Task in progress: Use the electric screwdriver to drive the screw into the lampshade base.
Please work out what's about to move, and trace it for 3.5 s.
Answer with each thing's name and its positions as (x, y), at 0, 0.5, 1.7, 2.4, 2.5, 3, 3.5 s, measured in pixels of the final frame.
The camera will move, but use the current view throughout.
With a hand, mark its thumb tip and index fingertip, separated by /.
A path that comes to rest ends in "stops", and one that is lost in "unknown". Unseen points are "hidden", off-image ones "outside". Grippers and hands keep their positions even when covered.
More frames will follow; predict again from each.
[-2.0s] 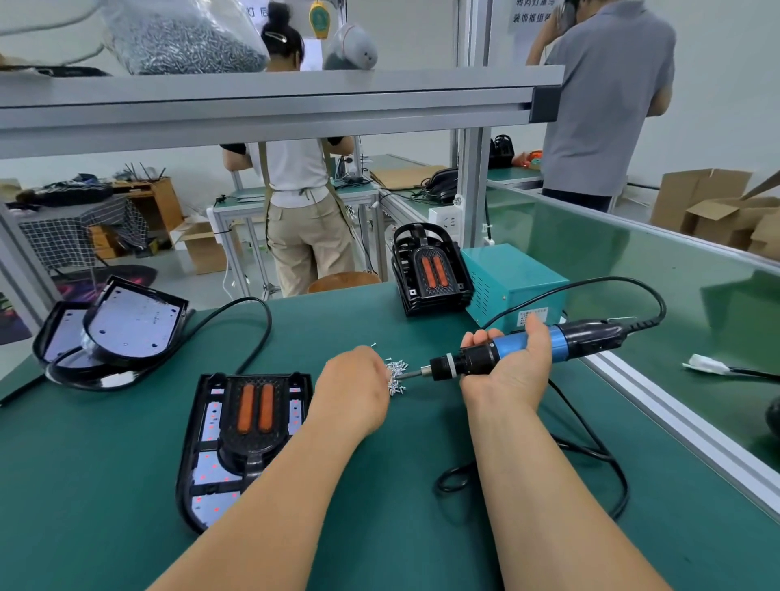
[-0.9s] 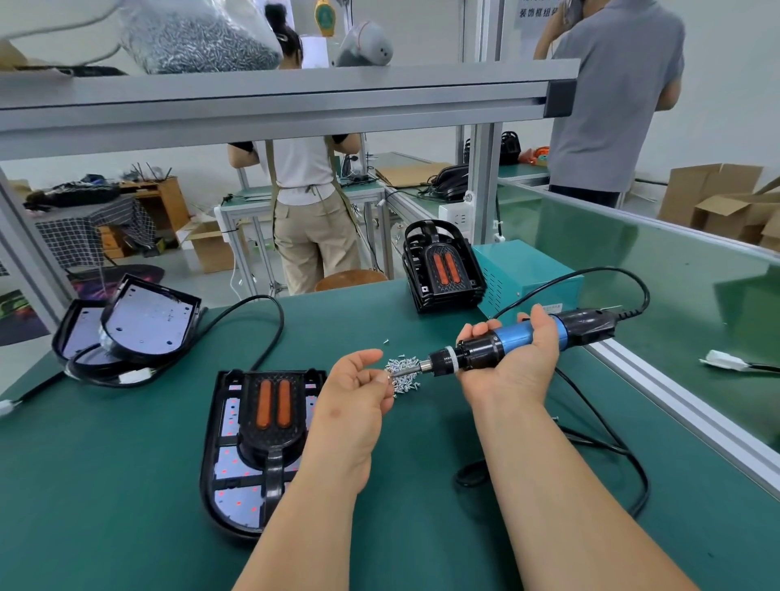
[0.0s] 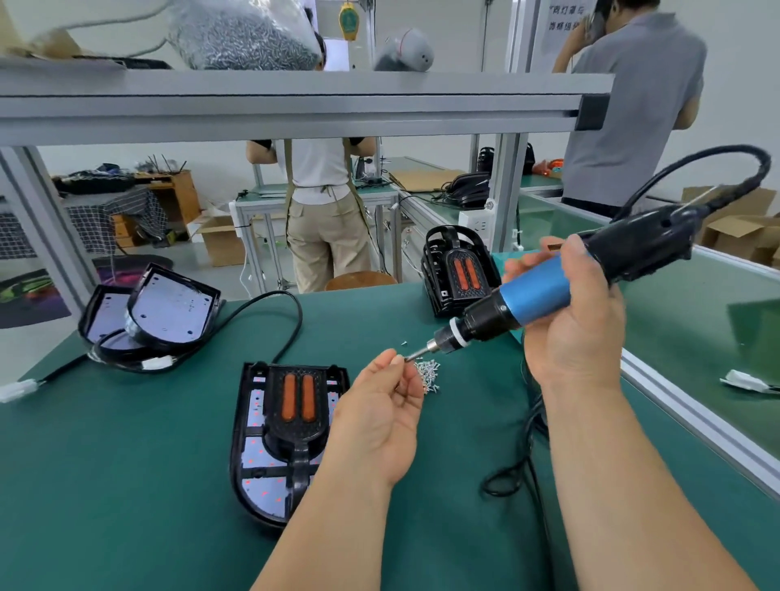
blue and black electric screwdriver: (542, 290) (473, 264) (420, 293) (382, 280) (374, 281) (385, 281) (392, 287)
small silver screw: (406, 358) (360, 355) (335, 379) hidden hidden hidden hidden
left hand: (406, 361)/(404, 353) (405, 339)/(425, 350) (299, 412)/(303, 410) stops
right hand: (561, 238)/(542, 248) (466, 213)/(477, 229) (407, 250)/(416, 262) (350, 248)/(360, 260) (337, 248)/(356, 260) (357, 248)/(368, 261) (370, 248)/(382, 258)

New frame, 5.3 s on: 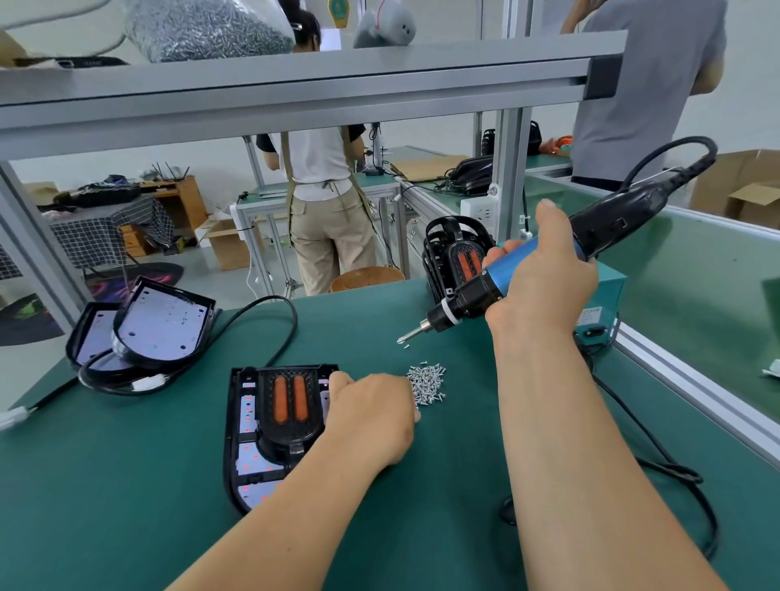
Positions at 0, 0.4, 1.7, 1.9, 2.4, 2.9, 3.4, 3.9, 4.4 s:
blue and black electric screwdriver: (524, 266) (514, 264) (402, 266) (385, 264) (394, 265) (316, 313) (288, 316) (231, 327) (236, 328)
black lampshade assembly with orange strips: (280, 433) (280, 433) (280, 433) (280, 433) (280, 433) (305, 441) (309, 437) (300, 443) (298, 442)
small silver screw: hidden hidden (274, 357) (278, 357) (266, 375) (250, 465) (234, 472) hidden hidden
left hand: (400, 396)/(401, 407) (334, 347)/(344, 353) (266, 357)/(262, 348) (269, 355)/(269, 348) (161, 347)/(178, 351) (271, 410)/(276, 415) (280, 405)/(287, 404) (275, 418)/(273, 421) (272, 420)/(260, 429)
right hand: (529, 209)/(533, 228) (522, 207)/(525, 229) (428, 204)/(412, 224) (419, 182)/(407, 216) (409, 191)/(408, 219) (307, 248)/(318, 278) (264, 260)/(291, 279) (191, 293)/(222, 304) (202, 286)/(231, 305)

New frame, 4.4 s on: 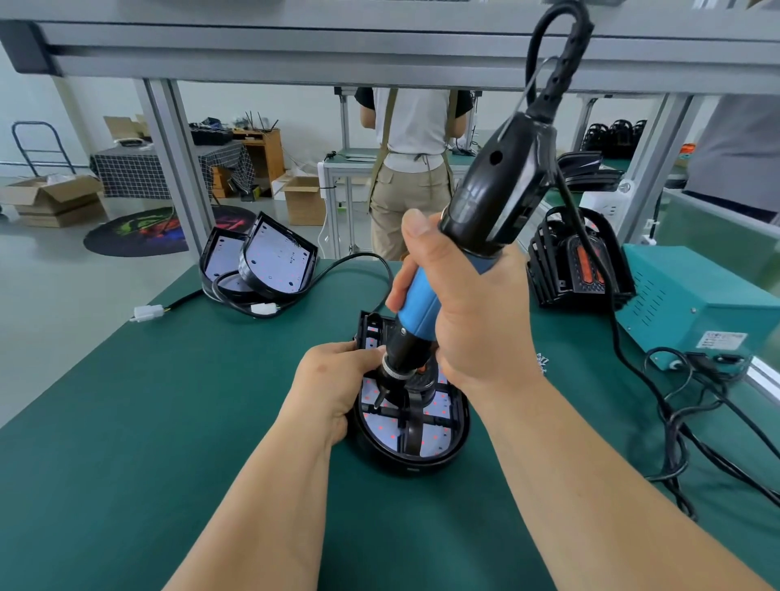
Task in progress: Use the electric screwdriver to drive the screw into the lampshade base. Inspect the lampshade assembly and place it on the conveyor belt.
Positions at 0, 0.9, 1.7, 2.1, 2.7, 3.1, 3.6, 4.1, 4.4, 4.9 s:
blue and black electric screwdriver: (451, 266) (466, 260) (614, 356) (611, 356) stops
black lampshade assembly with orange strips: (408, 394) (411, 391) (410, 388) (417, 390) (415, 363) (416, 370) (415, 361) (377, 314) (361, 312) (406, 351)
left hand: (386, 367)/(389, 372) (390, 364)/(397, 362) (392, 354)/(397, 361) (396, 360)/(404, 357) (395, 331)/(403, 327) (398, 318)/(394, 308) (407, 333)/(426, 341) (364, 315)/(383, 304) (351, 317)/(371, 304) (407, 348)/(401, 326)
right hand: (407, 221)/(415, 246) (434, 208)/(444, 239) (590, 321)/(598, 335) (604, 325)/(628, 354) (519, 255)/(500, 280) (449, 291)/(430, 308) (461, 283)/(443, 300) (433, 366)/(436, 367) (427, 372)/(412, 351) (412, 310)/(409, 302)

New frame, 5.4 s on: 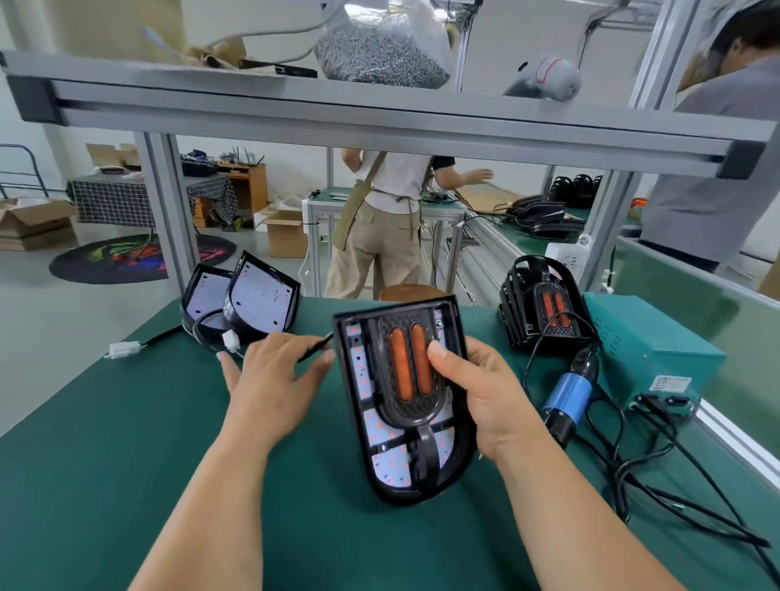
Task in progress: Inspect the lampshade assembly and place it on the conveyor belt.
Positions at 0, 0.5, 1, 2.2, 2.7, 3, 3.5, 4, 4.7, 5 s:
black lampshade assembly with orange strips: (406, 397) (399, 383) (385, 367) (345, 336) (366, 363) (374, 368) (373, 371) (396, 361) (388, 358) (384, 352)
left hand: (318, 350)/(322, 338) (344, 335)/(366, 358) (365, 348)/(369, 337) (322, 332)/(358, 327) (342, 347)/(365, 341) (351, 348)/(362, 335) (355, 350)/(362, 341) (359, 370)/(371, 347) (354, 368)/(368, 361) (348, 361)/(367, 347)
right hand: (424, 350)/(410, 345) (419, 344)/(401, 348) (424, 331)/(391, 343) (407, 347)/(401, 364) (385, 398)/(387, 388) (399, 392)/(389, 392) (411, 354)/(376, 383) (440, 343)/(403, 368) (424, 366)/(401, 355) (418, 366)/(405, 339)

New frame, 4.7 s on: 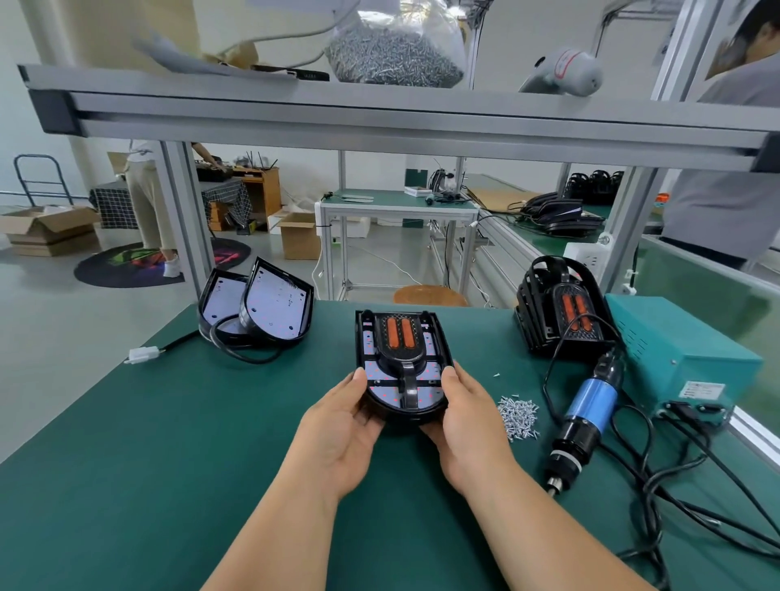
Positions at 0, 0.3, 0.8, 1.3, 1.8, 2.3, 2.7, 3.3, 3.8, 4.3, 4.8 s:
black lampshade assembly with orange strips: (403, 363) (398, 357) (402, 347) (404, 348) (390, 374) (407, 382) (421, 378) (386, 368) (381, 362) (392, 356) (649, 456)
left hand: (369, 373)/(383, 367) (363, 366)/(381, 352) (355, 356)/(381, 345) (348, 343)/(381, 337) (348, 342)/(377, 343) (365, 347)/(396, 349) (369, 366)/(404, 364) (343, 362)/(361, 348) (338, 357)/(345, 342) (353, 352)/(376, 337) (531, 408)/(558, 403)
right hand: (440, 371)/(416, 360) (434, 372)/(420, 344) (450, 358)/(411, 366) (441, 358)/(410, 363) (444, 349)/(405, 357) (460, 349)/(415, 356) (471, 345)/(433, 352) (425, 378)/(406, 369) (428, 368)/(412, 354) (448, 355)/(431, 341) (693, 470)/(682, 448)

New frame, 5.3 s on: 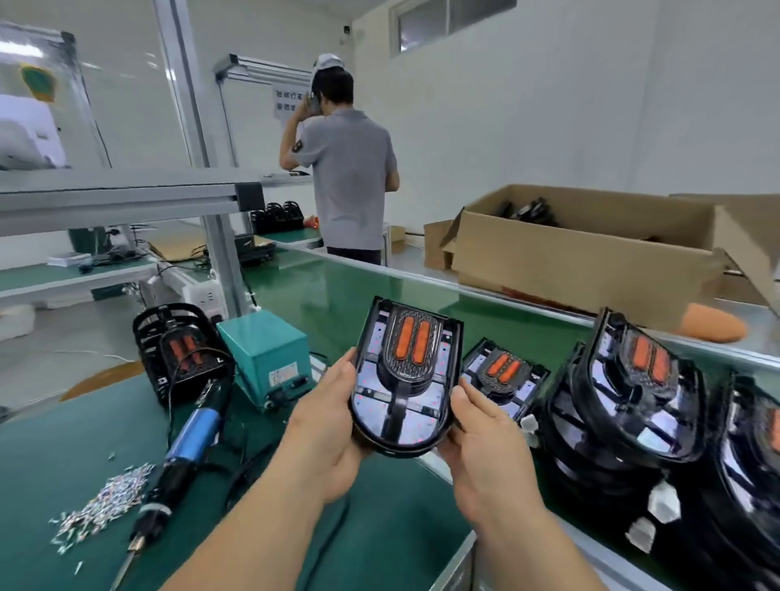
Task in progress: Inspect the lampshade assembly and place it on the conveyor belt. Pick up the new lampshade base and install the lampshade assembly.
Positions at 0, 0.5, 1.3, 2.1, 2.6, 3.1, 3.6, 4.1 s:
black lampshade assembly with orange strips: (406, 374) (500, 355) (513, 368) hidden hidden hidden hidden hidden
left hand: (357, 363)/(383, 348) (451, 334)/(466, 330) (395, 337)/(413, 334) outside outside outside outside outside
right hand: (447, 390)/(439, 375) (502, 376)/(519, 361) (407, 396)/(451, 364) outside outside outside outside outside

